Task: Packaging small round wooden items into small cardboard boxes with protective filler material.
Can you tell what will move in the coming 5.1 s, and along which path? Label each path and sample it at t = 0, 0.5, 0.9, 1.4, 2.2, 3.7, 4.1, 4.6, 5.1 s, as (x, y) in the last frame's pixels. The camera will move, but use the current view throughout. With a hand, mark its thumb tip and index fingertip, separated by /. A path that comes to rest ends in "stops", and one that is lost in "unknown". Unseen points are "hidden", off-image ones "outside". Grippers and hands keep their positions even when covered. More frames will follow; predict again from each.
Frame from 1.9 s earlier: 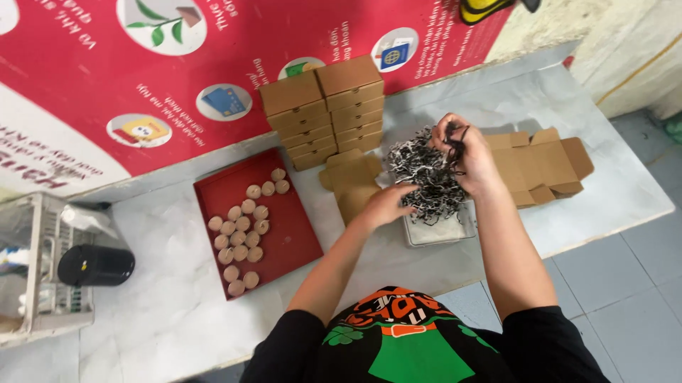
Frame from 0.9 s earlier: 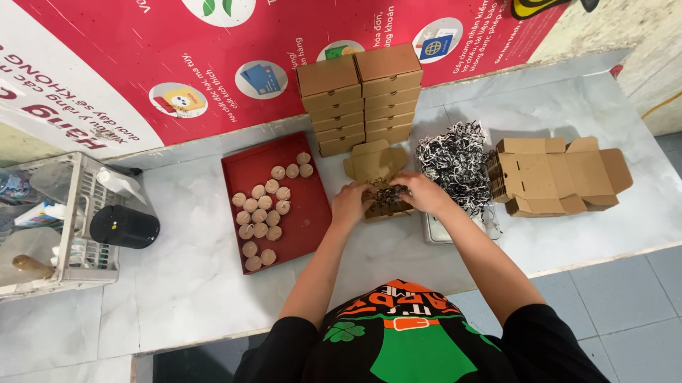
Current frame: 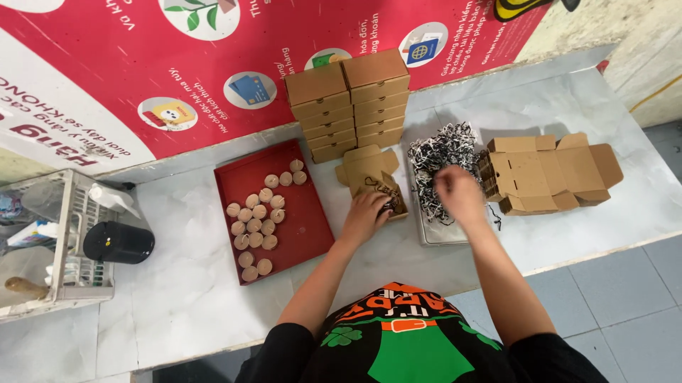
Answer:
small clear plastic bag: hidden hidden hidden hidden hidden (462, 191) (461, 187) (440, 173) (388, 181)
left hand: (388, 213)/(387, 198) (415, 220)/(421, 211) (402, 214)/(406, 204) (370, 206)/(373, 199) (372, 209)/(374, 195) (386, 220)/(382, 195) (384, 219)/(384, 204) (392, 225)/(387, 212) (355, 188)/(348, 166)
right hand: (440, 181)/(438, 177) (492, 217)/(497, 199) (502, 194)/(500, 193) (465, 171)/(465, 167) (416, 188)/(408, 181) (473, 189)/(474, 175) (470, 177)/(468, 170) (453, 176)/(449, 167) (395, 188)/(394, 188)

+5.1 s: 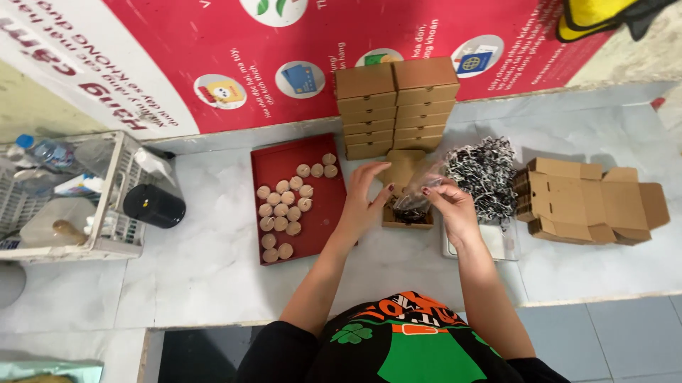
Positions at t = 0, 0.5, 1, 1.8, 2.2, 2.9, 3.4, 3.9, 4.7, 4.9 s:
small clear plastic bag: (422, 185) (388, 194) (383, 204) (372, 207) (368, 212) (367, 241) (359, 240) (341, 237) stops
round wooden disc: (306, 191) (306, 191) (306, 191) (306, 191) (306, 191) (306, 191) (306, 191) (306, 191) (306, 176) (309, 178)
left hand: (391, 187)/(387, 164) (376, 204)/(367, 193) (364, 204)/(349, 201) (363, 211)/(362, 198) (360, 206)/(355, 201) (354, 222)/(356, 217) (343, 218)/(344, 221) (321, 229)/(322, 230) stops
right hand: (428, 193)/(427, 193) (408, 192)/(404, 191) (395, 199)/(387, 198) (389, 204)/(384, 206) (397, 200)/(386, 203) (364, 223)/(376, 216) (364, 229)/(358, 210) (354, 219)/(350, 210) (306, 195)/(304, 179) (307, 187)/(313, 174)

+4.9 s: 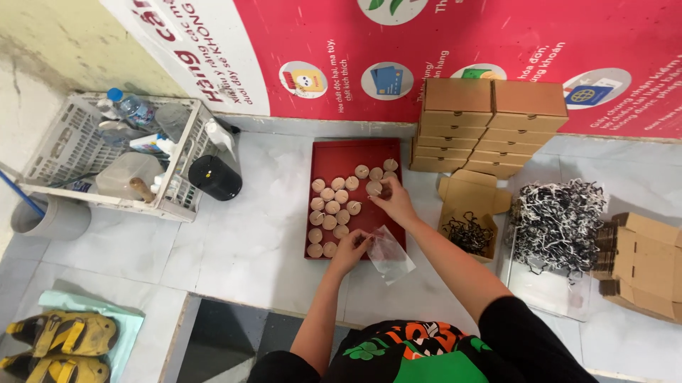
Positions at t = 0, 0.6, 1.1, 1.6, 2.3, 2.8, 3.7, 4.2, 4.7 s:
small clear plastic bag: (389, 255) (402, 245) (475, 250) (489, 258) (504, 261) (504, 253) (501, 257) (503, 236) (481, 236)
round wooden disc: (374, 188) (474, 217) (499, 238) (507, 254) (524, 259) (519, 248) (507, 265) (507, 244) (487, 240)
metal tray of black and white shredded paper: (554, 246) (554, 246) (554, 246) (554, 246) (554, 246) (564, 248) (600, 233) stops
left hand: (372, 238)/(372, 239) (385, 239)/(388, 238) (461, 261)/(461, 255) (479, 272)/(479, 266) (488, 264)/(483, 259) (493, 250)/(488, 246) (499, 256)/(496, 245) (485, 225)/(483, 222) (459, 233)/(455, 230)
right hand: (370, 197)/(378, 184) (472, 229)/(479, 213) (503, 251)/(509, 233) (502, 258)/(498, 243) (525, 264)/(529, 244) (521, 274)/(521, 262) (520, 248)/(513, 239) (513, 256)/(509, 247) (502, 245)/(504, 242)

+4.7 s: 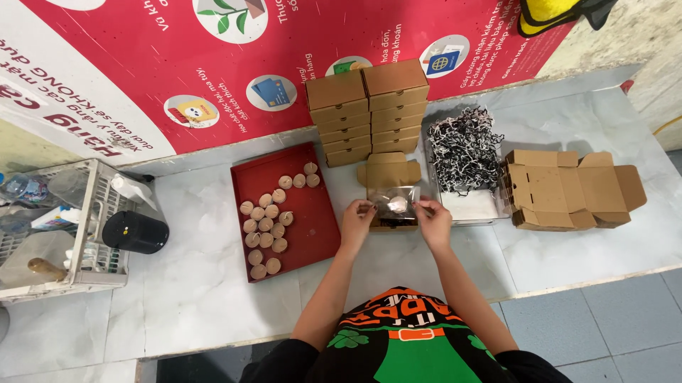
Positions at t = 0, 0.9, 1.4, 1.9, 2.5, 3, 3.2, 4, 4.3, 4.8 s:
small cardboard mailer box: (391, 191) (395, 191) (411, 194) (413, 205) (406, 207) (397, 202) (394, 202) (420, 85) (398, 68) (401, 67)
black shredded paper clump: (393, 214) (396, 210) (407, 215) (408, 216) (405, 213) hidden hidden hidden hidden hidden
small clear plastic bag: (395, 203) (398, 212) (412, 215) (410, 216) (405, 212) hidden hidden hidden hidden hidden
round wooden disc: (397, 204) (400, 213) (417, 215) (413, 218) (406, 210) hidden hidden hidden hidden hidden
left hand: (376, 206)/(373, 205) (372, 221)/(364, 200) (401, 245)/(383, 189) (398, 241)/(361, 185) (389, 226)/(371, 184) (389, 222)/(362, 186) (381, 218)/(359, 186) (330, 133)/(301, 114) (337, 129)/(306, 110) (341, 131)/(310, 112)
right hand: (415, 205)/(417, 202) (419, 216)/(422, 192) (448, 195)/(439, 192) (451, 192)/(446, 186) (442, 199)/(437, 183) (417, 220)/(417, 194) (408, 228)/(411, 197) (424, 110)/(439, 82) (411, 88)/(421, 60) (416, 101)/(451, 56)

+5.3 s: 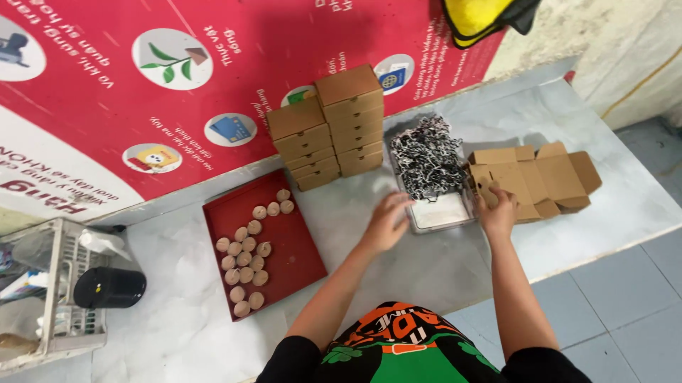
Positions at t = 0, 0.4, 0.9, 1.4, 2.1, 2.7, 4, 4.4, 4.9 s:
foldable cardboard mailer box: (533, 182) (533, 185) (536, 181) (403, 162) (358, 218) (361, 218) (358, 212) stops
left hand: (408, 220)/(413, 203) (437, 236)/(438, 222) (434, 230)/(437, 217) (379, 208)/(391, 200) (345, 244)/(330, 211) (347, 247)/(336, 211) (350, 260)/(339, 218) (351, 251)/(350, 239) (352, 247)/(348, 242)
right hand: (479, 194)/(491, 188) (482, 192)/(483, 195) (498, 189)/(498, 191) (405, 240)/(409, 243) (376, 268)/(374, 259) (399, 254)/(400, 221) (378, 228)/(381, 205) (373, 244)/(376, 231) (393, 231)/(393, 212)

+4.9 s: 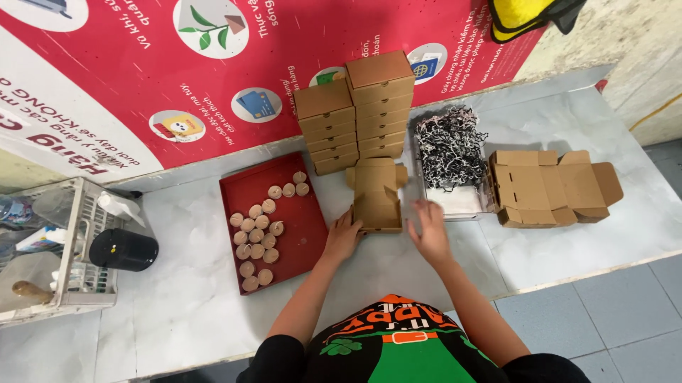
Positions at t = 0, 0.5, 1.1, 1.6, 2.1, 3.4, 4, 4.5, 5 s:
metal tray of black and white shredded paper: (450, 163) (450, 190) stops
white shredded paper clump: hidden hidden hidden hidden (459, 194) (503, 147) (461, 161) (414, 161) (427, 172)
left hand: (364, 234)/(361, 228) (378, 235)/(368, 213) (428, 204)/(420, 176) (437, 210)/(442, 179) (446, 209)/(451, 175) (457, 213)/(456, 185) (452, 171)/(454, 151) (409, 148)/(416, 150) (424, 165)/(428, 165)
right hand: (410, 221)/(412, 202) (428, 247)/(427, 243) (440, 232)/(433, 222) (461, 201)/(458, 192) (452, 196)/(455, 189) (523, 134)/(522, 129) (462, 178)/(475, 150) (455, 204)/(457, 203) (438, 184)/(440, 169)

